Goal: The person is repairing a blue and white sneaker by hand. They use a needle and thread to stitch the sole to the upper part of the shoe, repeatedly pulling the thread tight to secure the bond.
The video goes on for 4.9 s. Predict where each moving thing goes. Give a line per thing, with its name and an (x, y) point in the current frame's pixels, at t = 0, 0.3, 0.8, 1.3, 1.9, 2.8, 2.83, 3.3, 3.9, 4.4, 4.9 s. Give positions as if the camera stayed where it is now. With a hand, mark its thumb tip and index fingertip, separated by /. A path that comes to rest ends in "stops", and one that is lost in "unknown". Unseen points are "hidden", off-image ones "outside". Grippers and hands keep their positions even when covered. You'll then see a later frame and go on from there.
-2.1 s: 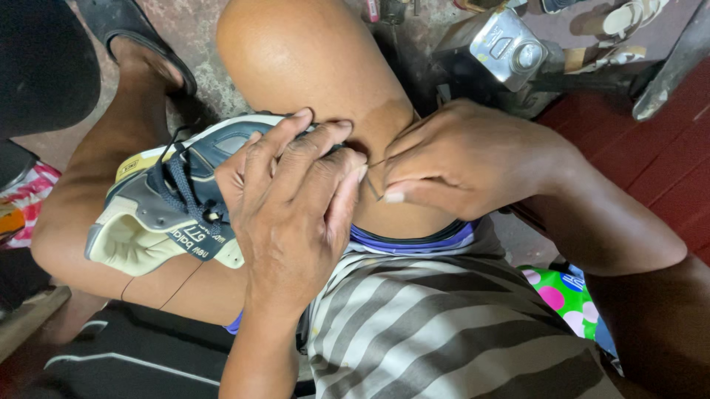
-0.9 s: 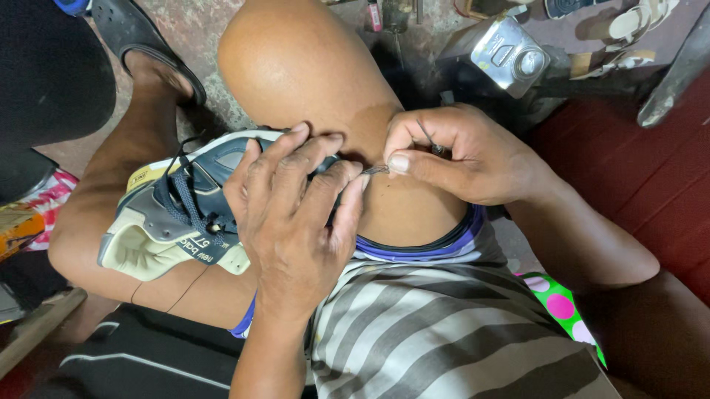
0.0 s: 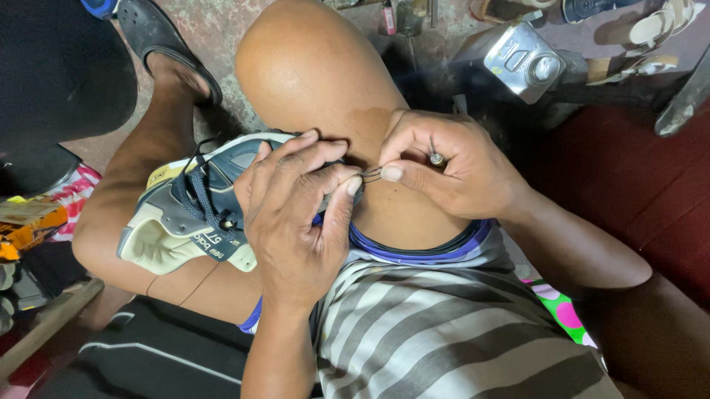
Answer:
blue and white sneaker: (227, 197) (225, 201) (228, 201) (232, 201) (230, 199) (229, 211) (232, 214) (253, 193) (318, 169) (241, 208) (245, 201)
stitching awl with wooden handle: (437, 158) (435, 154) (432, 156) (437, 149) (426, 164) (409, 188) (408, 190) (412, 176) (453, 158) (445, 162) (436, 168)
black thread: (372, 174) (371, 174) (374, 175) (377, 173) (382, 176) (367, 178) (368, 179) (391, 151) (187, 277) (402, 172) (413, 160)
left hand: (354, 183)/(348, 172) (351, 183)/(348, 173) (366, 179)/(357, 166) (348, 187)/(341, 178) (364, 182)/(353, 174) (195, 273)/(184, 268) (191, 276)/(174, 272) (254, 271)/(211, 266) (92, 310)/(106, 331) (317, 230)/(272, 228) (404, 186)/(387, 153)
right hand: (385, 175)/(390, 168) (388, 172)/(390, 169) (384, 176)/(388, 175) (392, 161)/(390, 159) (430, 166)/(413, 161) (376, 218)/(365, 134) (372, 222)/(364, 136) (357, 194)/(362, 121) (403, 168)/(414, 111) (438, 171)/(424, 112) (444, 153)/(392, 121)

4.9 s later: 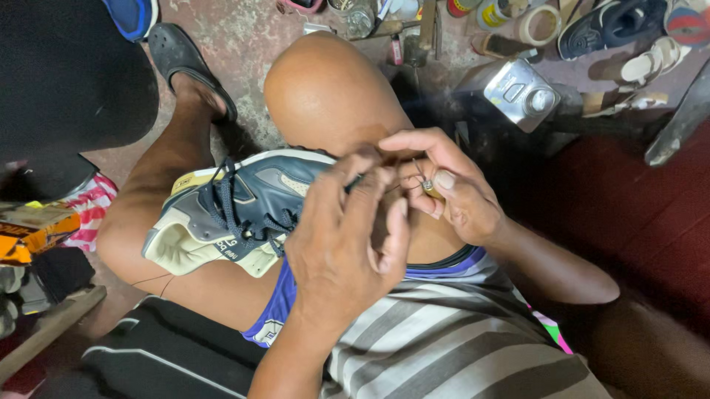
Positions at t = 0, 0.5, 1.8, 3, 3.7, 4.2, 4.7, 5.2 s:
blue and white sneaker: (255, 205) (261, 202) (245, 202) (264, 204) (260, 206) (271, 214) (284, 212) (288, 208)
stitching awl with wooden handle: (428, 185) (453, 177) (441, 189) hidden (416, 218) (417, 201) (427, 195) (432, 196)
black thread: (408, 177) (394, 181) (371, 165) (403, 161) (409, 162) (403, 179) (161, 289) (178, 283)
left hand: (398, 199)/(384, 168) (365, 186)/(360, 179) (325, 197)/(320, 160) (407, 227)/(368, 136) (396, 229)/(372, 162) (244, 279)/(200, 276) (245, 255)/(241, 247) (117, 295)/(134, 341)
right hand: (435, 172)/(390, 142) (403, 216)/(391, 146) (402, 218)/(400, 175) (551, 47)/(549, 42) (418, 217)/(402, 176) (373, 225)/(387, 164) (385, 205)/(405, 157) (391, 199)/(413, 154)

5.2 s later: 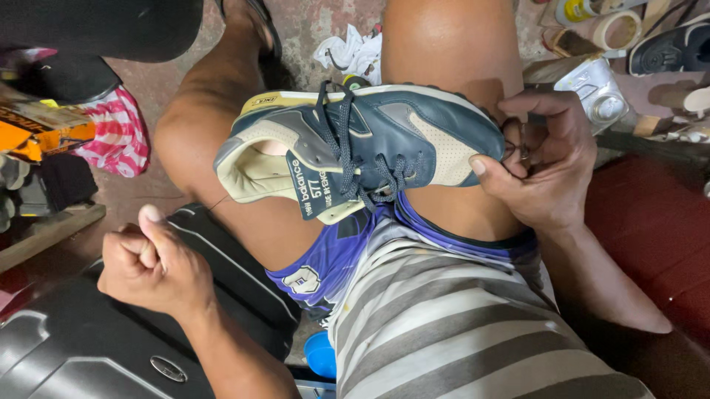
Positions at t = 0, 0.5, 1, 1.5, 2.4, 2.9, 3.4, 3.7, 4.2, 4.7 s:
blue and white sneaker: (355, 146) (339, 155) (351, 128) (345, 145) (332, 149) (330, 149) (338, 145) (332, 153) (350, 146) (343, 164)
stitching awl with wooden handle: (525, 158) (509, 162) (503, 162) (507, 151) (515, 158) (614, 137) (551, 133) (576, 119) (561, 137) (599, 127)
black thread: (211, 206) (202, 218) (480, 156) (484, 150) (477, 156) (555, 143) (511, 99) (515, 98) (514, 92) (487, 140)
left hand: (146, 203)/(154, 259) (137, 227)/(136, 231) (275, 167)/(265, 150) (326, 187)/(324, 171) (327, 175)/(312, 139) (319, 186)/(320, 168) (350, 198)/(323, 135) (306, 202)/(295, 152) (359, 151)/(359, 98) (344, 148)/(344, 93)
right hand: (475, 156)/(516, 110) (458, 168)/(493, 114) (444, 174)/(473, 110) (453, 169)/(476, 106) (461, 204)/(474, 99) (597, 146)/(579, 162) (527, 134)/(518, 154) (550, 122)/(535, 139) (536, 135)/(523, 149) (629, 93)/(585, 112)

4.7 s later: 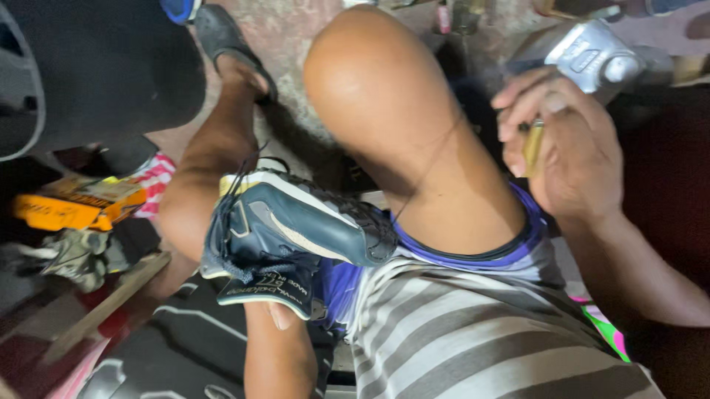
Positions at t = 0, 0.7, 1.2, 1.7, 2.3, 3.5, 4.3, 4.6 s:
blue and white sneaker: (291, 227) (287, 218) (278, 239) (275, 239) (279, 223) (306, 195) (291, 215) (284, 234)
stitching awl with wooden handle: (534, 139) (417, 217) (441, 198) (367, 277) (406, 225) (429, 170) (411, 208) (403, 224)
black thread: (427, 168) (430, 124) (415, 173) (412, 166) (429, 141) (401, 94) (397, 123) (423, 133)
left hand: (279, 221)/(283, 156) (283, 225)/(290, 155) (264, 240)/(269, 167) (266, 253)/(274, 177) (267, 266)/(281, 176) (285, 251)/(308, 148) (225, 210)/(296, 128) (237, 92)/(271, 185)
right hand: (555, 98)/(517, 124) (357, 268)/(338, 192) (457, 199)/(434, 200) (396, 264)/(346, 262) (369, 252)/(347, 199) (370, 186)/(390, 137) (465, 158)/(435, 148) (426, 233)/(406, 216)

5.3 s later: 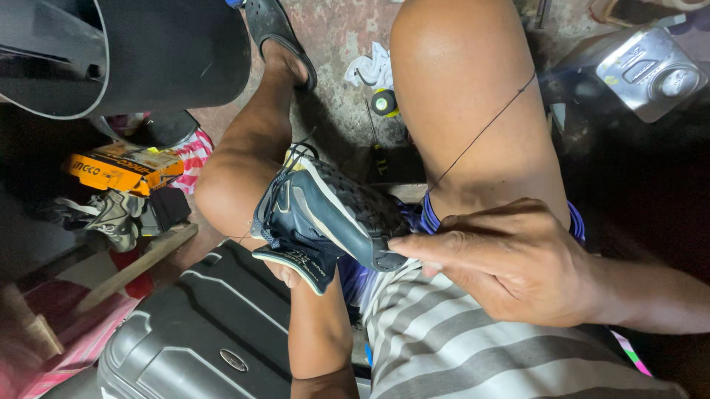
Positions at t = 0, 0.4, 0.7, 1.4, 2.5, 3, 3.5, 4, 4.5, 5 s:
blue and white sneaker: (322, 216) (325, 212) (318, 197) (321, 187) (322, 183) (314, 188) (315, 186) (314, 186) (317, 189) (323, 185)
stitching awl with wooden handle: (413, 255) (422, 249) (426, 227) (429, 208) hidden hidden (415, 191) (430, 192) (448, 193) (432, 197)
black thread: (477, 137) (476, 139) (462, 136) (435, 142) (448, 133) (436, 139) (436, 131) (428, 133) (445, 150) (459, 143)
left hand: (285, 43)/(306, 179) (295, 40)/(312, 172) (355, 236)/(353, 171) (397, 217)/(397, 198) (398, 204)/(418, 195) (395, 229)/(399, 188) (393, 222)/(399, 195) (384, 224)/(385, 186) (382, 234)/(383, 190) (393, 233)/(398, 194)
right hand: (444, 254)/(403, 236) (454, 261)/(415, 234) (461, 241)/(423, 215) (449, 211)/(428, 199) (434, 214)/(423, 196) (442, 208)/(431, 193) (418, 191)/(429, 188) (438, 201)/(435, 194) (436, 205)/(459, 189) (446, 200)/(442, 196)

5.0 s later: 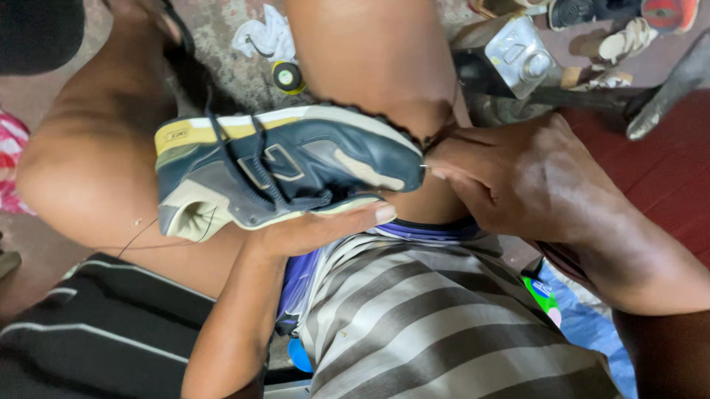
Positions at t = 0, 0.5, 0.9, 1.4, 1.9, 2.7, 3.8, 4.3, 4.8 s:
blue and white sneaker: (283, 166) (275, 159) (274, 166) (269, 164) (265, 184) (284, 160) (282, 154) (260, 164) (261, 161)
stitching awl with wooden handle: (430, 167) (462, 162) (424, 155) (425, 157) (496, 165) hidden (516, 128) (483, 145) (454, 146)
black thread: (453, 105) (454, 95) (448, 101) (449, 92) (133, 247) (154, 244) (464, 99) (425, 111) (428, 117)
left hand: (383, 216)/(377, 171) (389, 202)/(391, 175) (355, 210)/(344, 161) (337, 210)/(327, 157) (128, 293)/(146, 291) (23, 378)/(25, 384) (303, 191)/(298, 187) (285, 202)/(286, 178) (286, 201)/(290, 180)
right hand: (447, 169)/(442, 166) (430, 158)/(442, 152) (429, 164)/(437, 157) (430, 162)/(436, 155) (344, 298)/(339, 187) (395, 165)/(399, 117) (368, 205)/(340, 168) (479, 155)/(460, 132) (471, 154)/(456, 135)

